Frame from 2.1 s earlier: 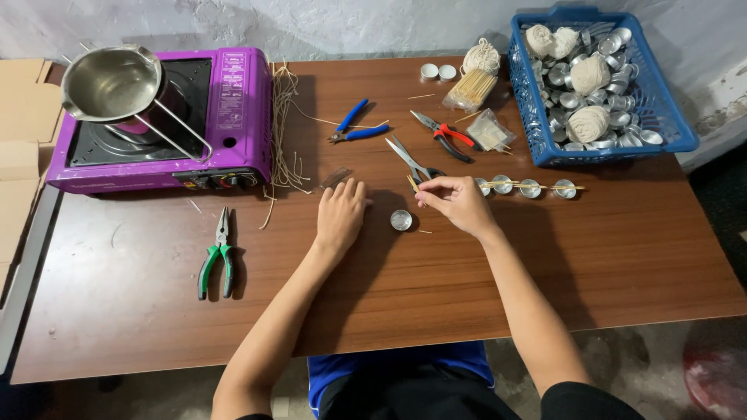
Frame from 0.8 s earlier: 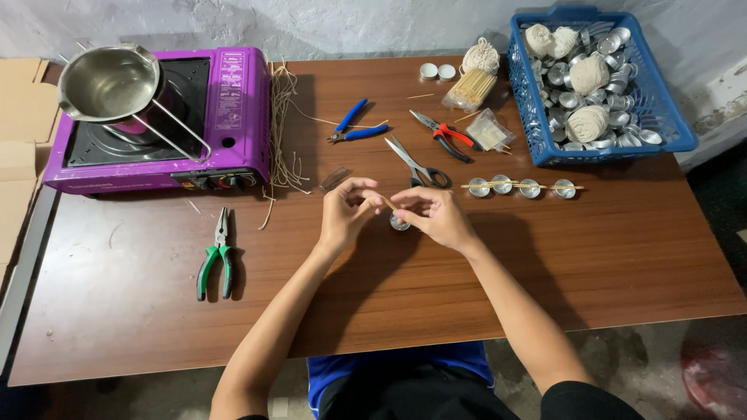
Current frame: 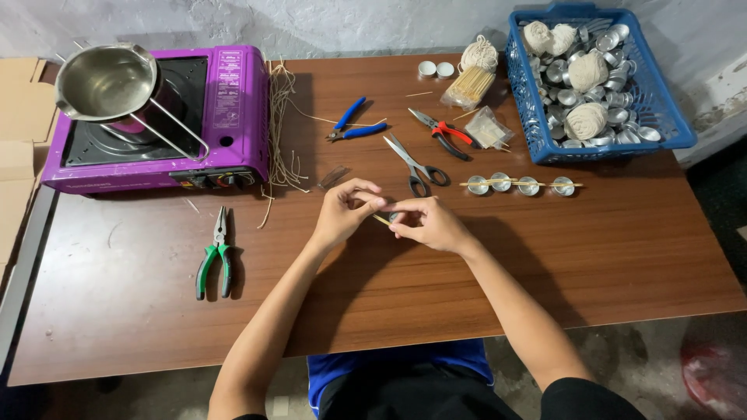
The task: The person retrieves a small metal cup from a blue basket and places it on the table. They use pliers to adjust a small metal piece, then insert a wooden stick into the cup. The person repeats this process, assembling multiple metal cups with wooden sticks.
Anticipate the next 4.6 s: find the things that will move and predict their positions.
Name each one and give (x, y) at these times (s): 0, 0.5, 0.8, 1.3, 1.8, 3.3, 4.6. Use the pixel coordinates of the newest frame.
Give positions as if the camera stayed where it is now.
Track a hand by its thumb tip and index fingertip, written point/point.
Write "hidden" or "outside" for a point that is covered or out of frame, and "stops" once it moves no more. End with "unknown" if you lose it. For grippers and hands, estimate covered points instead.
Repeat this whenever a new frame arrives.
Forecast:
pair of thin wooden sticks: (383, 220) (384, 214) (392, 205) (395, 200) (397, 196) (391, 199) (384, 197)
right hand: (393, 229)/(384, 209) (394, 224)/(384, 207) (397, 215)/(388, 196) (401, 210)/(394, 190) (402, 207)/(396, 187) (398, 211)/(390, 192) (392, 210)/(385, 197)

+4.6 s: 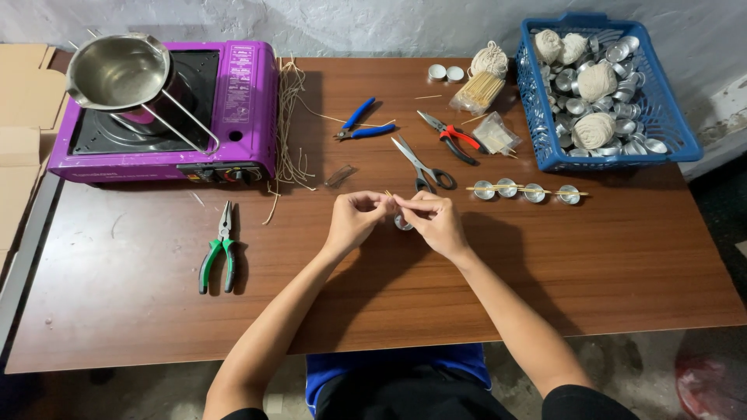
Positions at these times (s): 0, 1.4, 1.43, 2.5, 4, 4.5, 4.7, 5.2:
pair of thin wooden sticks: (392, 198) (400, 199) (400, 199) (395, 213) (394, 211) (393, 215) (398, 210) (396, 203)
left hand: (394, 202)/(393, 197) (401, 211)/(400, 205) (402, 212)/(400, 206) (392, 210)/(382, 211) (394, 209)/(392, 205) (393, 208)/(393, 206) (400, 209)/(400, 206) (392, 208)/(385, 217)

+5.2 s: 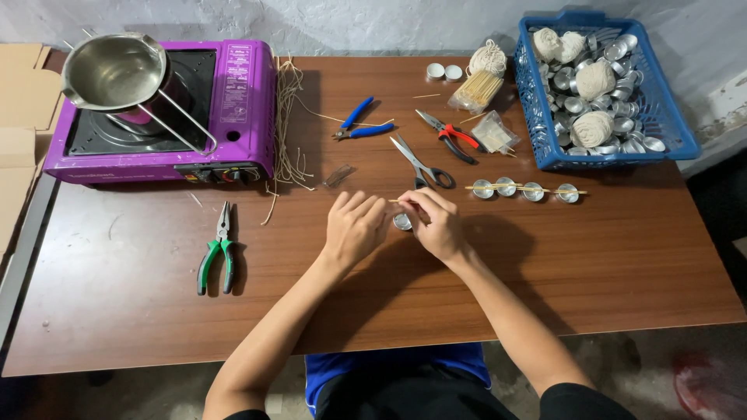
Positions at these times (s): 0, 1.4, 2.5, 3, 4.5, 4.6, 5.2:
left hand: (391, 207)/(384, 216) (391, 201)/(389, 203) (393, 200)/(382, 209) (393, 199)/(390, 200) (394, 206)/(391, 202) (392, 205)/(389, 202) (392, 203)/(379, 186)
right hand: (399, 202)/(399, 202) (393, 212)/(387, 215) (399, 202)/(397, 200) (400, 200)/(397, 197) (405, 198)/(400, 192) (402, 198)/(399, 193) (398, 206)/(397, 204)

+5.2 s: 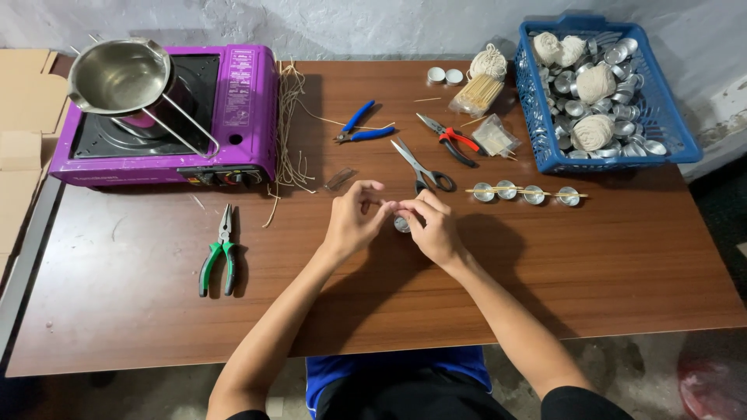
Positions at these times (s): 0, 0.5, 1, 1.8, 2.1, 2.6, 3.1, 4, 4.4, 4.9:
pair of thin wooden sticks: (394, 208) (388, 218) (394, 208) (396, 202) (398, 206) (404, 194) (396, 210) stops
left hand: (393, 206)/(380, 188) (385, 211)/(391, 205) (392, 203)/(395, 202) (392, 202)/(395, 204) (397, 208)/(398, 204) (400, 214)/(407, 202) (396, 213)/(399, 207) stops
right hand: (399, 209)/(398, 207) (390, 217)/(390, 217) (397, 209)/(397, 209) (400, 206)/(400, 203) (400, 207)/(398, 205) (408, 197)/(407, 196) (400, 211)/(397, 209) (394, 213)/(394, 212) (392, 216)/(393, 214) (397, 213)/(398, 210)

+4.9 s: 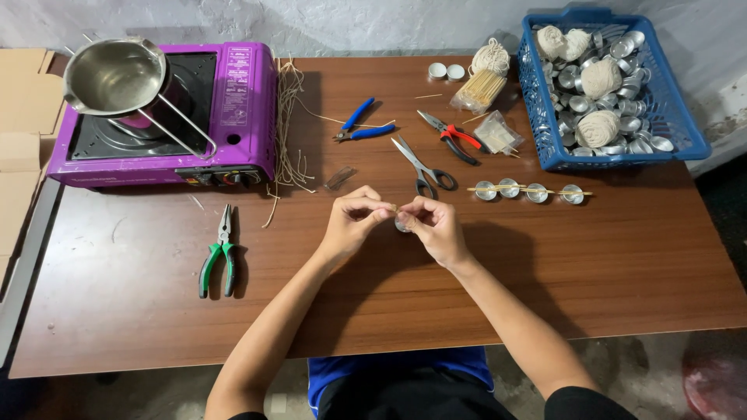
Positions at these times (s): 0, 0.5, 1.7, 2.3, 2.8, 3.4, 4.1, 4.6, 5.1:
pair of thin wooden sticks: (396, 211) (396, 209) (346, 174) (352, 179) (372, 189) (377, 192) stops
blue-handled wire cutters: (360, 126) (360, 126) (360, 126) (362, 108) (394, 188) (395, 201) stops
left hand: (391, 211)/(394, 207) (398, 212)/(398, 213) (338, 168)/(341, 170) (342, 174)/(338, 173) (367, 186)/(364, 183) (372, 188)/(370, 184) stops
right hand: (397, 213)/(398, 210) (400, 212)/(399, 216) (364, 147)/(355, 104) (360, 124)/(358, 93) (406, 195)/(393, 187) (405, 206)/(391, 210) (407, 205)/(400, 208) (407, 210)/(407, 221) (400, 201)/(402, 230)

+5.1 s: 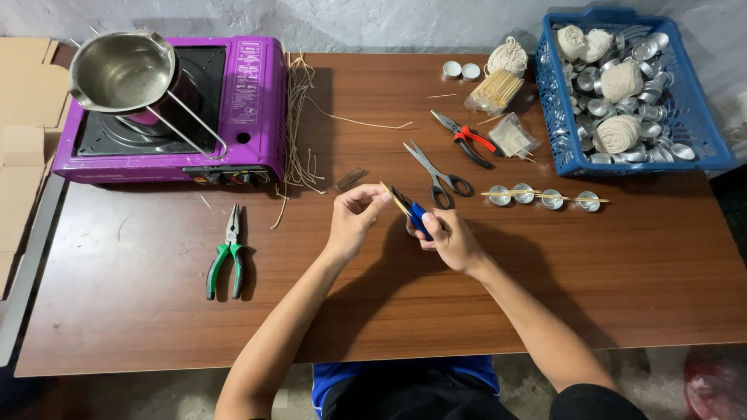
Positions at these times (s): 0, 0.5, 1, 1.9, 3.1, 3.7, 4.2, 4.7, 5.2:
pair of thin wooden sticks: (394, 199) (393, 199) (378, 192) (372, 185) (399, 193) (405, 196) (404, 195) (416, 201) (416, 204)
blue-handled wire cutters: (414, 213) (415, 213) (428, 166) (374, 127) (384, 125) stops
short thin wire piece: (441, 240) (441, 240) (441, 240) (441, 240) (441, 240) hidden hidden (436, 202) (435, 205)
left hand: (390, 196)/(389, 193) (387, 194)/(381, 183) (372, 184)/(375, 180) (363, 182)/(360, 181) (389, 196)/(384, 191) (389, 199)/(388, 193) (386, 198)/(385, 192) (396, 203)/(396, 197) (397, 205)/(396, 199)
right hand: (417, 209)/(417, 237) (422, 214)/(410, 231) (428, 177)/(428, 156) (384, 135)/(377, 117) (448, 245)/(446, 237) (443, 248)/(445, 243) (443, 238)/(449, 237) (434, 205)/(434, 199) (431, 207)/(430, 203)

